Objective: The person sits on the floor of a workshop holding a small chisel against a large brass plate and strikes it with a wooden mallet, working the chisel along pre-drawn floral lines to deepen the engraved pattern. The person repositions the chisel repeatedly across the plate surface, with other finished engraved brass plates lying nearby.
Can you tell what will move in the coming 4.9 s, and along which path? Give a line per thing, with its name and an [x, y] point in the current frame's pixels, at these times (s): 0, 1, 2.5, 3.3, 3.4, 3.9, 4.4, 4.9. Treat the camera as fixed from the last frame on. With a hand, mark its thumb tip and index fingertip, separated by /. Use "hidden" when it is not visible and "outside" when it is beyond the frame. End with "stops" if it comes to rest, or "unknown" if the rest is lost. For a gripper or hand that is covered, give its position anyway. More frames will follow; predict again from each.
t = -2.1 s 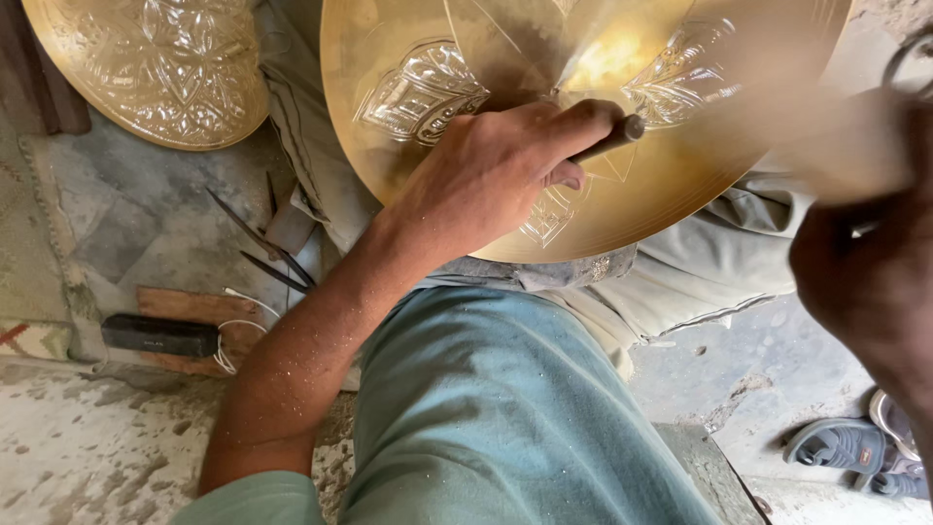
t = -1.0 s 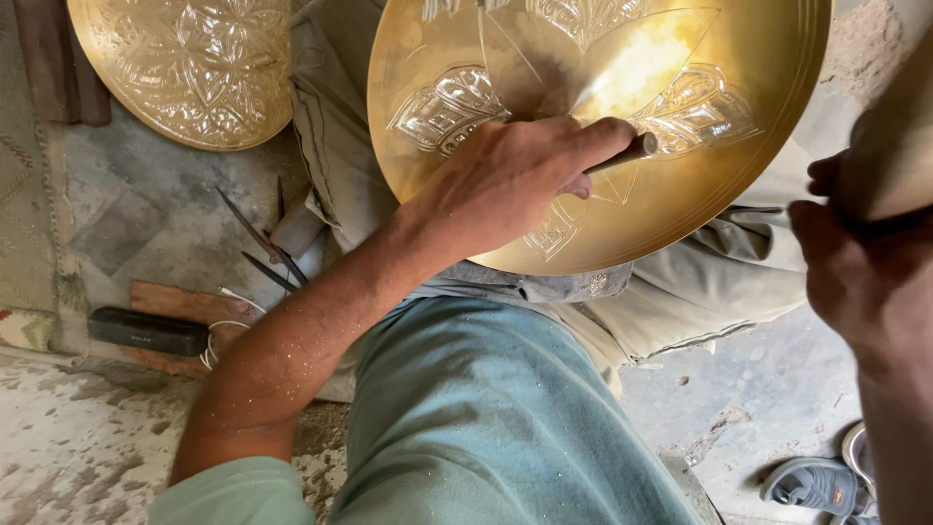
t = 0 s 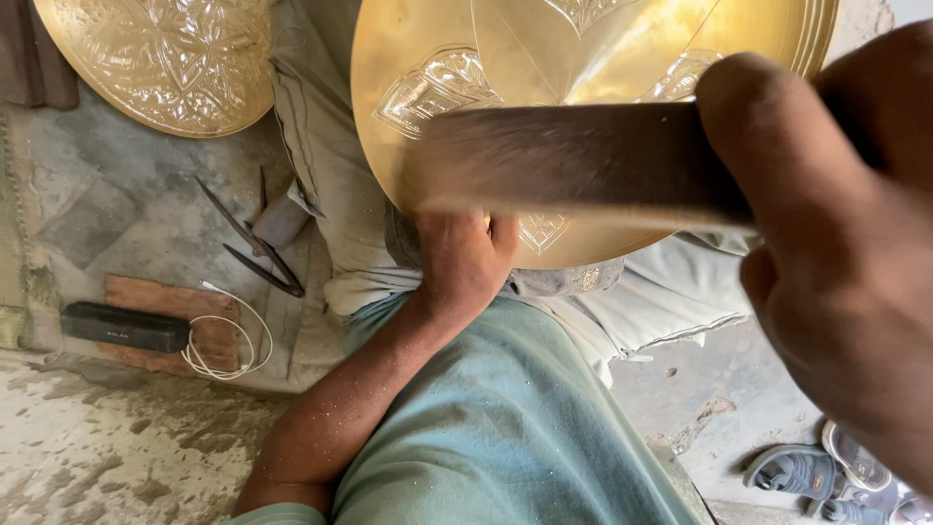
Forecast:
small metal chisel: [556, 145] [587, 153] hidden hidden hidden hidden [632, 221] [563, 123]
flat wooden mallet: [612, 160] [774, 152] [557, 173] [573, 158] [503, 165] [713, 161] [789, 277] [801, 256]
left hand: [515, 182]/[492, 162] [573, 180]/[603, 129] [499, 201]/[485, 192] [507, 200]/[490, 194] [510, 205]/[502, 192] [562, 184]/[569, 148] [592, 205]/[611, 199] [578, 169]/[580, 111]
right hand: [778, 172]/[729, 78] [814, 206]/[856, 139] [709, 181]/[696, 96] [706, 174]/[671, 40] [724, 205]/[674, 66] [828, 193]/[832, 124] [711, 298]/[763, 283] [737, 308]/[775, 289]

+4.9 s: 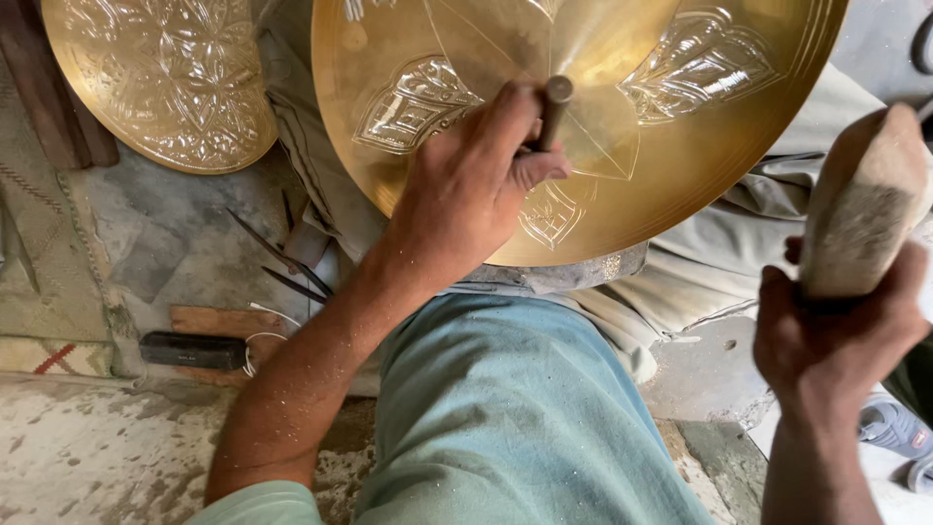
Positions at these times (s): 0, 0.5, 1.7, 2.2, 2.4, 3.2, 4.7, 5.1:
large brass plate with partly engraved floral pattern: [571, 80] [571, 80] [571, 80] [571, 80] [571, 80] [571, 80] [531, 69] [542, 79]
small metal chisel: [551, 117] [562, 143] [480, 207] [587, 157] [589, 162] [531, 156] [276, 106] [331, 244]
flat wooden mallet: [860, 216] [888, 158] [570, 151] [793, 140] [750, 159] [811, 84] [784, 144] [850, 123]
left hand: [576, 162]/[566, 102] [563, 178]/[563, 118] [512, 193]/[485, 206] [564, 180]/[593, 138] [566, 180]/[596, 142] [537, 177]/[531, 142] [330, 133]/[302, 111] [370, 256]/[350, 236]
right hand: [786, 282]/[831, 256] [828, 191]/[830, 120] [739, 184]/[657, 74] [855, 207]/[853, 113] [843, 223]/[851, 142] [819, 165]/[840, 79] [679, 205]/[737, 202] [748, 188]/[836, 175]

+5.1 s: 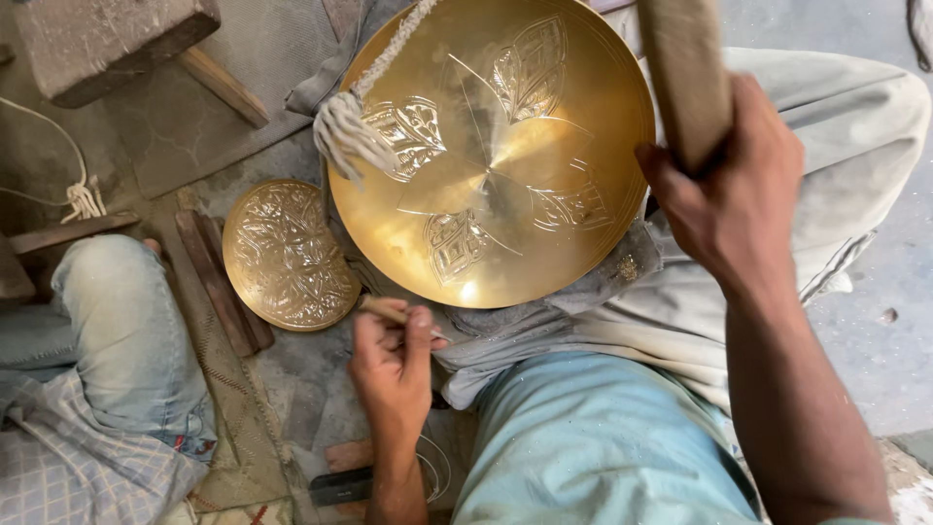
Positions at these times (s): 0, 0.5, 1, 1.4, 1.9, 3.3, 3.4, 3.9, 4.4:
large brass plate with partly engraved floral pattern: [488, 157] [477, 136] stops
small metal chisel: [397, 315] [521, 140] [538, 151] [619, 183] [619, 146] [548, 144] [565, 140] [611, 169] [531, 165]
flat wooden mallet: [685, 80] [759, 219] [651, 113] [760, 228] [716, 195] [682, 117] [714, 126] [789, 221] [662, 121]
left hand: [424, 314]/[409, 307] [539, 155]/[524, 122] [557, 162]/[544, 119] [569, 179]/[604, 172] [581, 169]/[612, 137] [564, 161]/[553, 119] [566, 164]/[566, 120] [563, 180]/[594, 159] [548, 173]/[536, 132]
right hand: [655, 152]/[704, 112] [699, 267]/[742, 231] [762, 106]/[761, 34] [724, 279]/[751, 227] [737, 255]/[766, 206] [760, 172]/[739, 97] [755, 210]/[752, 133] [732, 249]/[759, 204] [795, 143]/[740, 74]

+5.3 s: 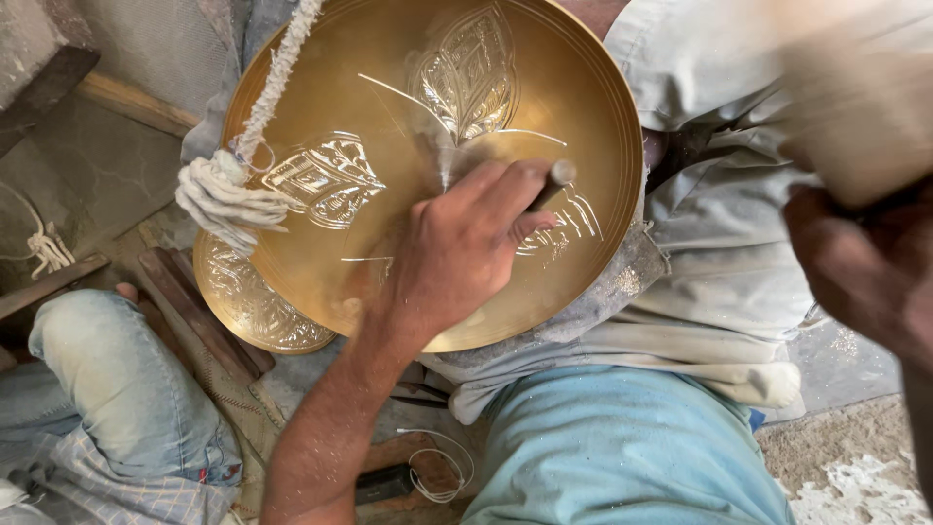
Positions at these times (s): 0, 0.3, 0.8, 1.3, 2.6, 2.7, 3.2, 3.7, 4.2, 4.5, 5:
large brass plate with partly engraved floral pattern: [434, 172] [434, 172] [434, 172] [434, 172] [434, 172] [434, 172] [434, 172] [434, 172] [434, 172] [434, 172] [433, 201]
small metal chisel: [545, 191] [611, 216] [539, 173] [509, 191] [614, 226] [621, 229] [551, 211] [473, 278] [513, 200] [548, 207] [296, 371]
flat wooden mallet: [860, 109] [722, 243] [747, 230] [819, 78] [732, 217] [827, 239] [694, 159] [625, 186] [673, 104] [667, 129] [926, 91]
left hand: [550, 213]/[549, 167] [554, 221]/[592, 203] [553, 212]/[559, 159] [533, 216]/[508, 174] [552, 234]/[580, 212] [548, 225]/[579, 216] [532, 224]/[542, 197] [496, 242]/[463, 220] [534, 231]/[506, 196] [545, 232]/[533, 199] [346, 355]/[308, 356]
right hand: [822, 169]/[827, 115] [747, 289]/[790, 243] [764, 294]/[791, 239] [763, 174]/[787, 50] [759, 272]/[792, 218] [742, 295]/[790, 235] [761, 206]/[770, 150] [715, 170]/[697, 116] [707, 170]/[694, 122] [710, 177]/[701, 127] [838, 201]/[885, 167]

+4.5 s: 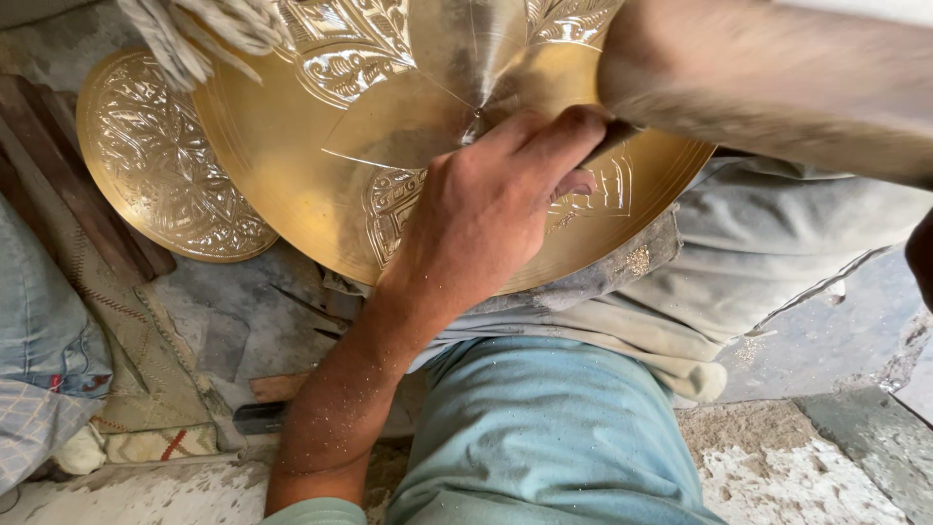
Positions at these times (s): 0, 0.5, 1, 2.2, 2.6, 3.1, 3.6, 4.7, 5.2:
small metal chisel: [606, 140] [233, 269] [198, 156] [446, 172] [436, 172] [456, 188] [465, 191] [505, 180] [437, 171]
flat wooden mallet: [780, 80] outside outside [572, 65] [530, 63] [532, 106] [525, 111] [648, 102] [713, 54]
left hand: [588, 170]/[596, 123] [309, 264]/[253, 253] [254, 166]/[175, 124] [484, 167]/[448, 175] [479, 173]/[449, 182] [488, 180]/[453, 176] [499, 181]/[465, 184] [535, 182]/[503, 166] [478, 178]/[445, 168]
right hand: [799, 152]/[831, 86] [851, 219]/[905, 196] [854, 260]/[870, 231] outside [790, 63]/outside [784, 73]/outside [746, 68]/outside [927, 92]/outside [910, 69]/outside

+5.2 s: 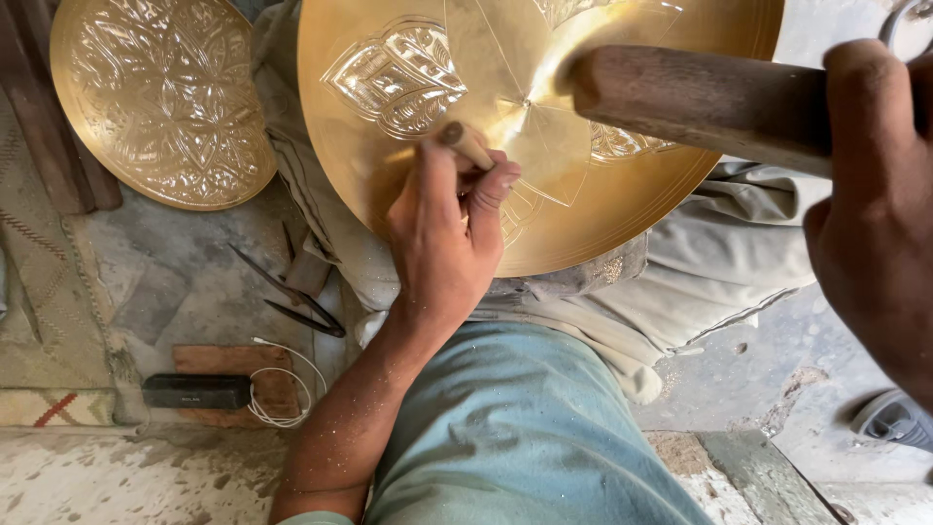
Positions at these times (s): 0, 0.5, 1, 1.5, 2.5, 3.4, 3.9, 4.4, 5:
small metal chisel: [472, 149] [499, 148] [632, 194] [604, 161] [487, 160] [583, 154] [494, 173] [504, 175] [510, 150]
flat wooden mallet: [722, 105] [649, 60] [735, 233] [821, 244] [632, 107] [837, 126] [625, 118] [640, 117] [727, 59]
left hand: [510, 163]/[480, 148] [533, 162]/[501, 132] [578, 185]/[611, 171] [569, 182]/[598, 144] [516, 168]/[485, 169] [558, 173]/[576, 140] [523, 178]/[491, 180] [532, 183]/[504, 179] [540, 169]/[514, 147]
right hand: [856, 149]/[837, 73] [820, 107]/[799, 39] [745, 274]/[791, 243] [753, 301]/[815, 280] [804, 145]/[754, 80] [813, 169]/[771, 104] [799, 152]/[755, 85] [807, 153]/[772, 87] [817, 106]/[782, 38]

